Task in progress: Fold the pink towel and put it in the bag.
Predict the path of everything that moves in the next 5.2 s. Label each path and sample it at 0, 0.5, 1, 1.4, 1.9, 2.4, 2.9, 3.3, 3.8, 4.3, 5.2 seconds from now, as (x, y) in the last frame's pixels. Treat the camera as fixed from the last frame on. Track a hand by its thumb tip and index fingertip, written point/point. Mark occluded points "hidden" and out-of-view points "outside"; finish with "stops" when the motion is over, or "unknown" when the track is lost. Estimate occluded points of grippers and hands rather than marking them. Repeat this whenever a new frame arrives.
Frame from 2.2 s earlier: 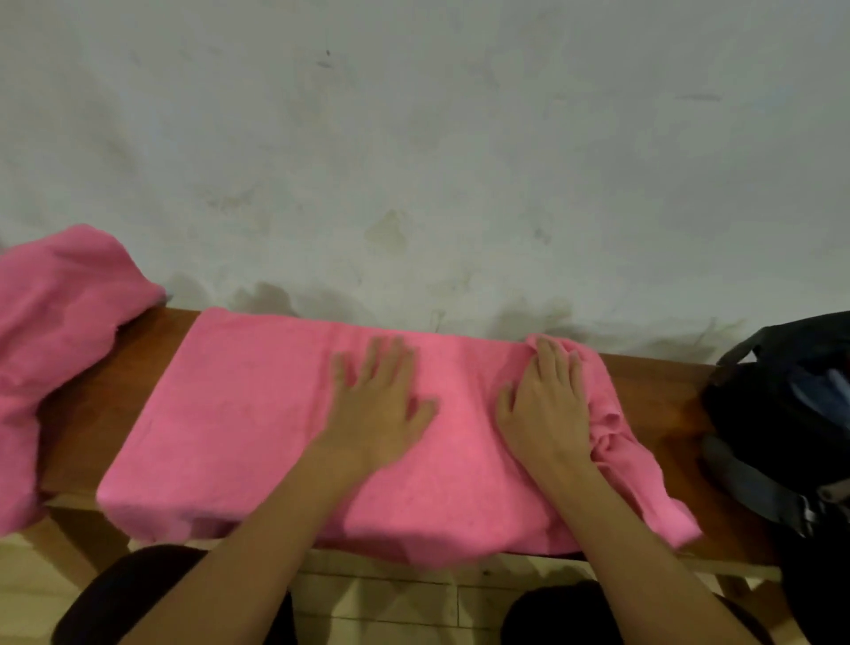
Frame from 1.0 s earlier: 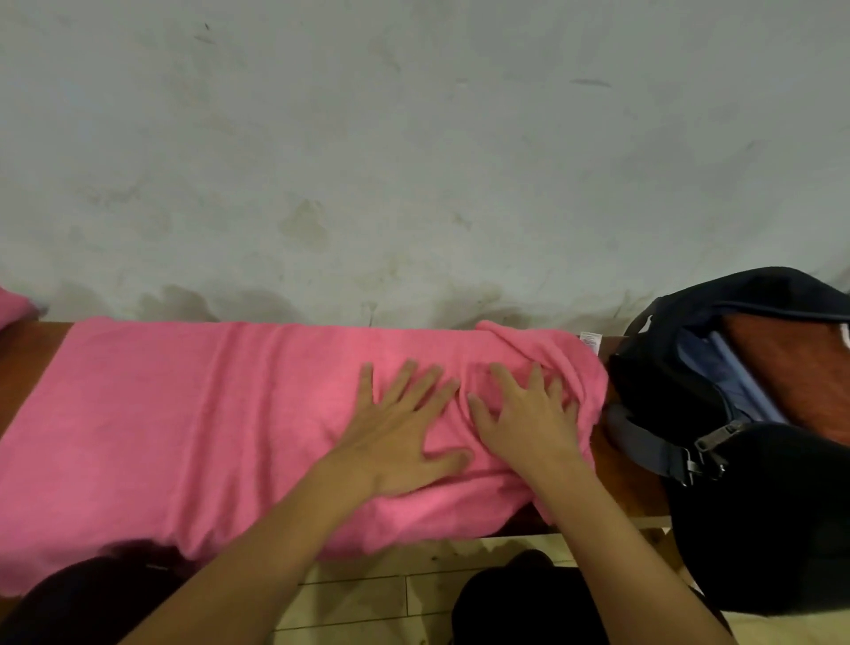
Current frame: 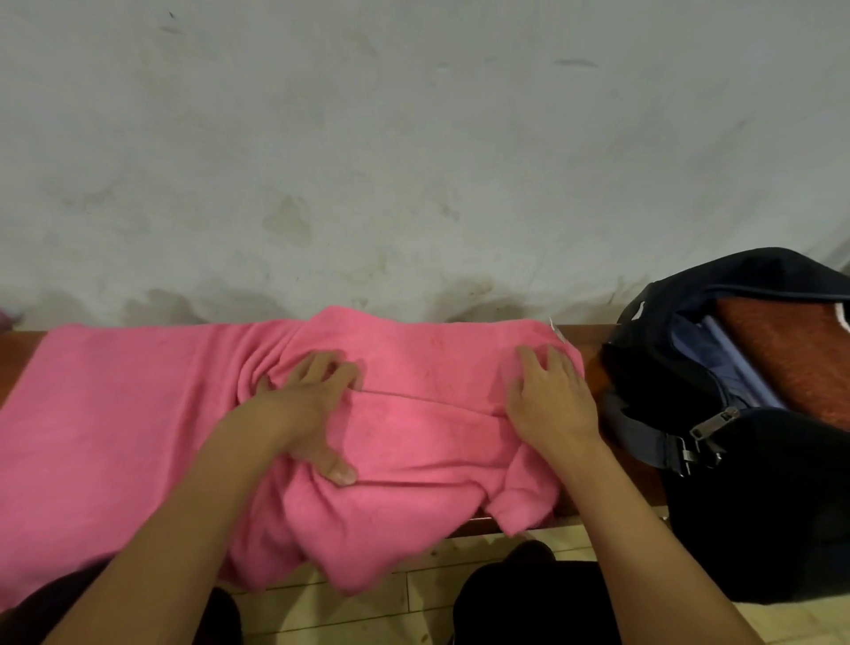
pink towel with white tag: (286, 446) (274, 445) (271, 447) (267, 446) (267, 446) (269, 445) (278, 441) (281, 441) (284, 444) (280, 448) (293, 445)
left hand: (347, 488)/(361, 375) (404, 435)/(363, 405) (446, 415)/(433, 362) (400, 397)/(367, 390) (384, 358)/(407, 320) (396, 317)/(369, 295) (454, 433)/(439, 377) (441, 447)/(426, 361) (410, 481)/(404, 372) (373, 468)/(372, 371) (380, 471)/(397, 385)
right hand: (517, 375)/(525, 355) (516, 368)/(513, 325) (429, 403)/(427, 369) (470, 388)/(461, 367) (453, 374)/(450, 377) (513, 345)/(513, 341) (489, 384)/(489, 374) (518, 375)/(517, 353) (578, 456)/(576, 403) (583, 419)/(601, 454) (526, 427)/(535, 403)

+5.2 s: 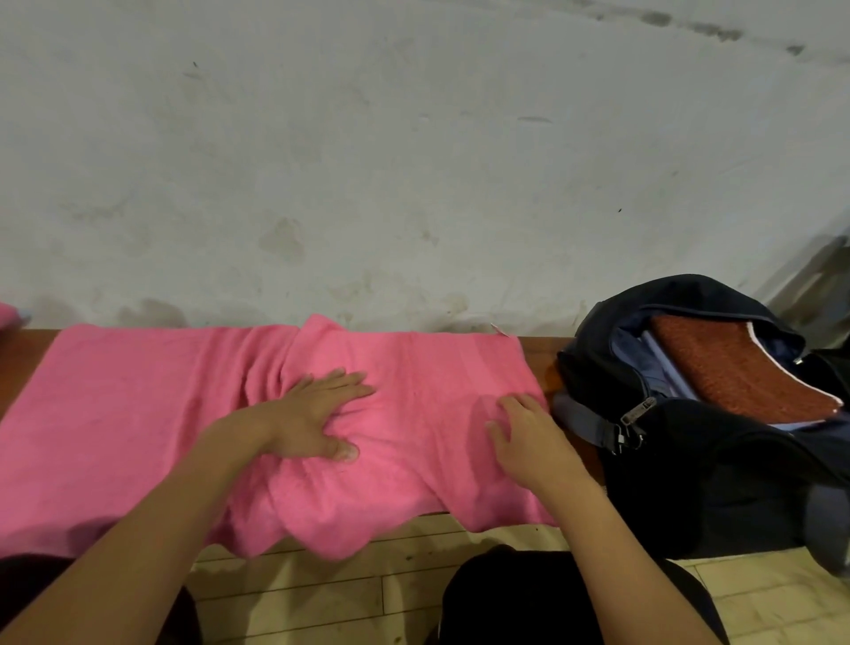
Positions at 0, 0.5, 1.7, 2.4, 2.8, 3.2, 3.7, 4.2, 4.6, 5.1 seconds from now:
pink towel with white tag: (286, 432) (289, 433) (290, 430) (294, 431) (295, 433) (324, 438) (292, 439) stops
left hand: (362, 454)/(379, 383) (399, 455)/(406, 387) (398, 441)/(408, 383) (398, 448)/(409, 384) (399, 415)/(404, 374) (199, 383)/(140, 358) (145, 369)/(104, 332) (140, 377)/(115, 343) (216, 404)/(211, 354) (184, 396)/(166, 347)
right hand: (489, 419)/(498, 401) (482, 388)/(508, 376) (542, 384)/(528, 384) (487, 374)/(510, 359) (463, 361)/(486, 350) (360, 383)/(377, 346) (346, 370)/(371, 325) (381, 359)/(404, 337) (369, 374)/(400, 340) (471, 363)/(501, 358)

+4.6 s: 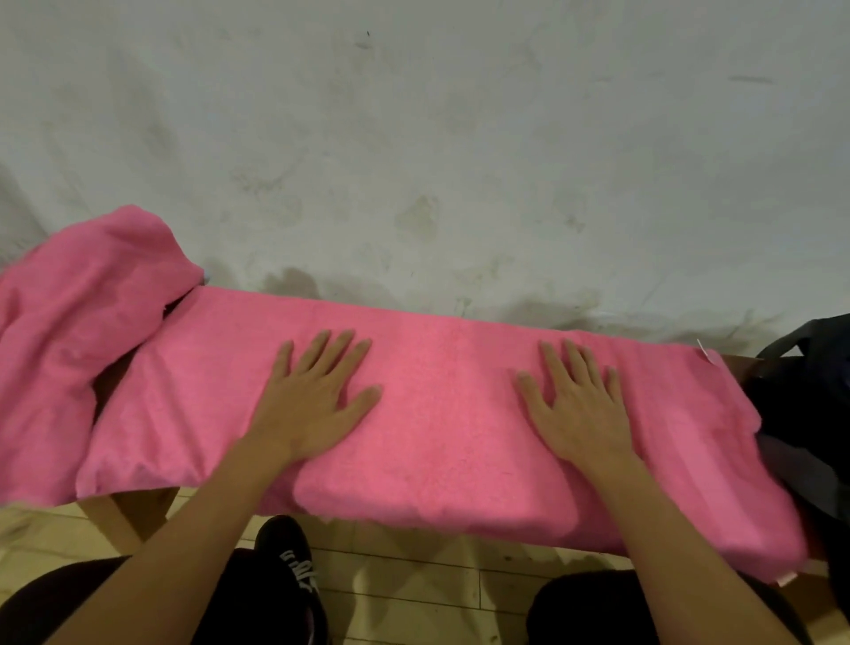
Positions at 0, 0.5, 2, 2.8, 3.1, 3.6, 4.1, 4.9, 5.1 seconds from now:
pink towel with white tag: (438, 426) (432, 425) (443, 425) (408, 424) (402, 398) (395, 402) (393, 400) (464, 269) (477, 318)
left hand: (375, 385)/(366, 332) (347, 372)/(327, 320) (471, 410)/(462, 429) (394, 437)/(396, 404) (282, 362)/(280, 372) (275, 319)/(300, 345) (267, 308)/(298, 324) (344, 259)/(364, 244) (350, 306)/(383, 287)
right hand: (521, 374)/(550, 338) (640, 376)/(671, 373) (468, 361)/(452, 362) (512, 333)/(510, 349) (544, 325)/(554, 353) (468, 422)/(478, 394) (496, 389)/(494, 394) (652, 264)/(643, 241) (628, 309)/(613, 299)

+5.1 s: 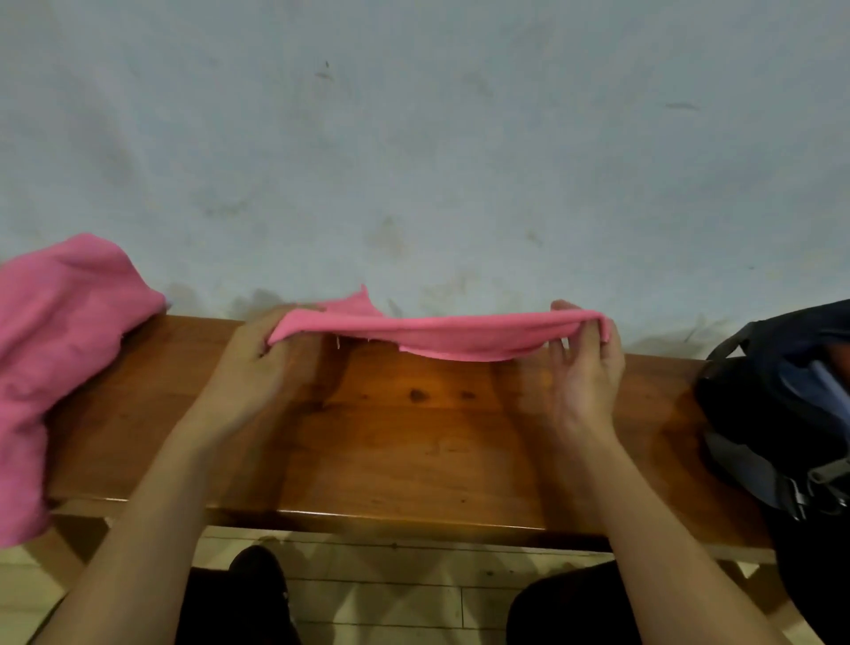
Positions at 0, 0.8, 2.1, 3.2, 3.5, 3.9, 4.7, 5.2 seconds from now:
pink towel with white tag: (438, 334) (420, 263) (429, 461) (414, 464) (416, 467) (414, 476) (418, 475) (423, 475)
left hand: (312, 327)/(343, 308) (303, 206)/(313, 201) (339, 384)/(338, 368) (308, 382)/(308, 373) (307, 378)/(315, 396) (307, 377)/(314, 390) (299, 383)/(307, 385) (306, 380)/(306, 385)
right hand: (581, 320)/(566, 311) (564, 203)/(547, 200) (531, 395)/(537, 416) (524, 384)/(524, 385) (519, 368)/(533, 355) (526, 384)/(531, 382) (541, 384)/(544, 369) (560, 380)/(554, 386)

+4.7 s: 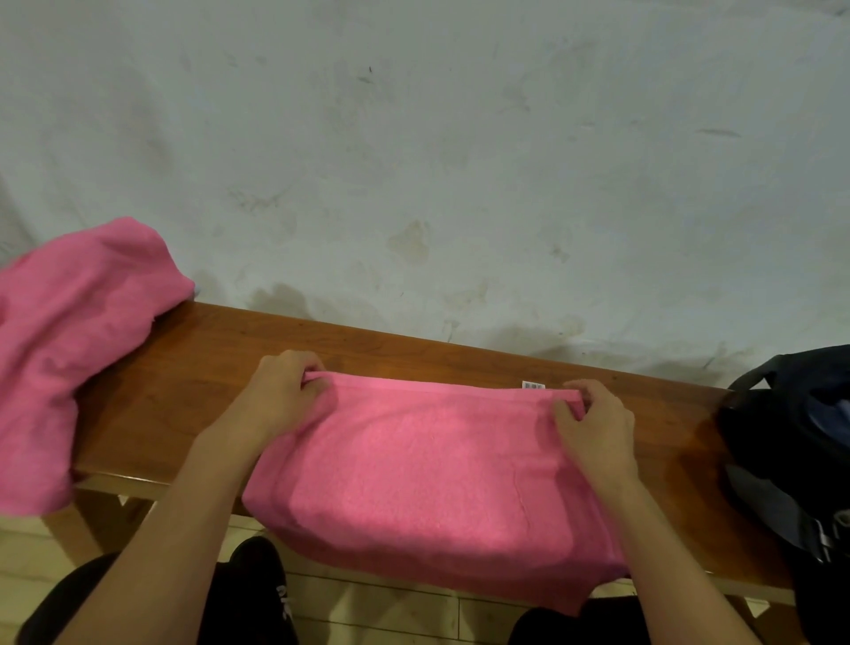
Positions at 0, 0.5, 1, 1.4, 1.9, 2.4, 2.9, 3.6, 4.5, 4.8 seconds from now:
pink towel with white tag: (432, 481) (436, 482) (436, 482) (436, 484) (437, 483) (437, 472) (472, 295) (476, 286) (450, 430) (451, 432)
left hand: (321, 379)/(328, 382) (327, 377)/(327, 382) (327, 386)/(328, 382) (329, 390)/(330, 386) (322, 374)/(326, 356) (308, 342)/(321, 346) (291, 139)/(300, 139) (302, 177)/(310, 179) (313, 387)/(312, 401) (327, 415)/(327, 427)
right hand: (561, 400)/(564, 385) (580, 398)/(573, 403) (573, 402)/(571, 405) (572, 401)/(572, 407) (578, 397)/(574, 386) (604, 373)/(585, 371) (717, 164)/(701, 162) (692, 207)/(679, 214) (595, 408)/(593, 421) (586, 426)/(582, 435)

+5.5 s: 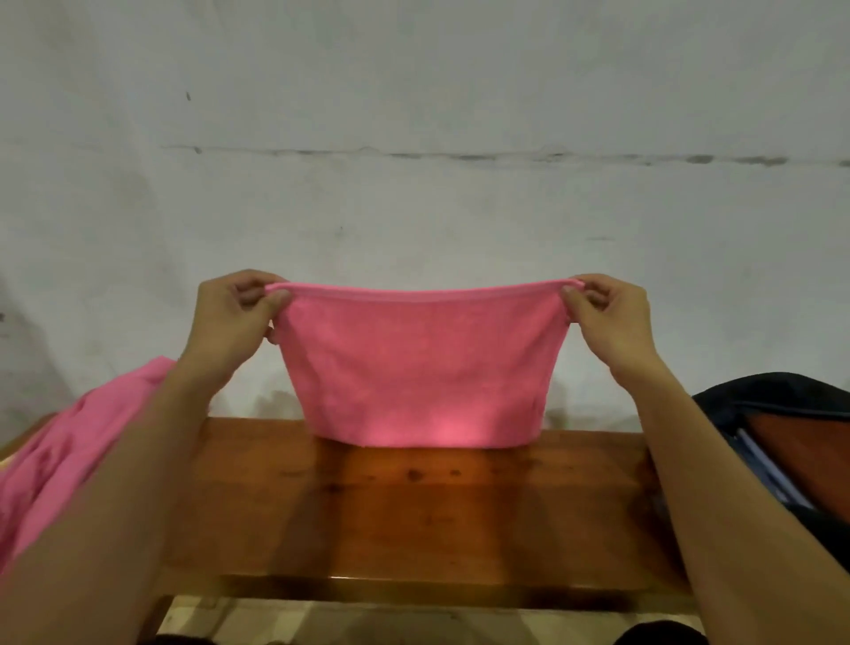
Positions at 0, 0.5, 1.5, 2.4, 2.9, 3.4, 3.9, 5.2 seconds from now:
pink towel with white tag: (422, 370) (418, 346) (425, 398) (437, 349) (440, 308) (429, 419) (429, 502) (434, 511)
left hand: (286, 292)/(292, 286) (272, 236)/(262, 224) (274, 287)/(275, 280) (270, 229)/(284, 226) (292, 222)/(304, 212) (301, 370)/(297, 376) (286, 538)/(289, 537) (325, 452)/(331, 459)
right hand: (567, 289)/(560, 284) (579, 238)/(577, 228) (577, 274)/(577, 272) (604, 228)/(593, 236) (604, 211)/(592, 214) (575, 370)/(566, 377) (582, 520)/(573, 525) (543, 457)/(540, 464)

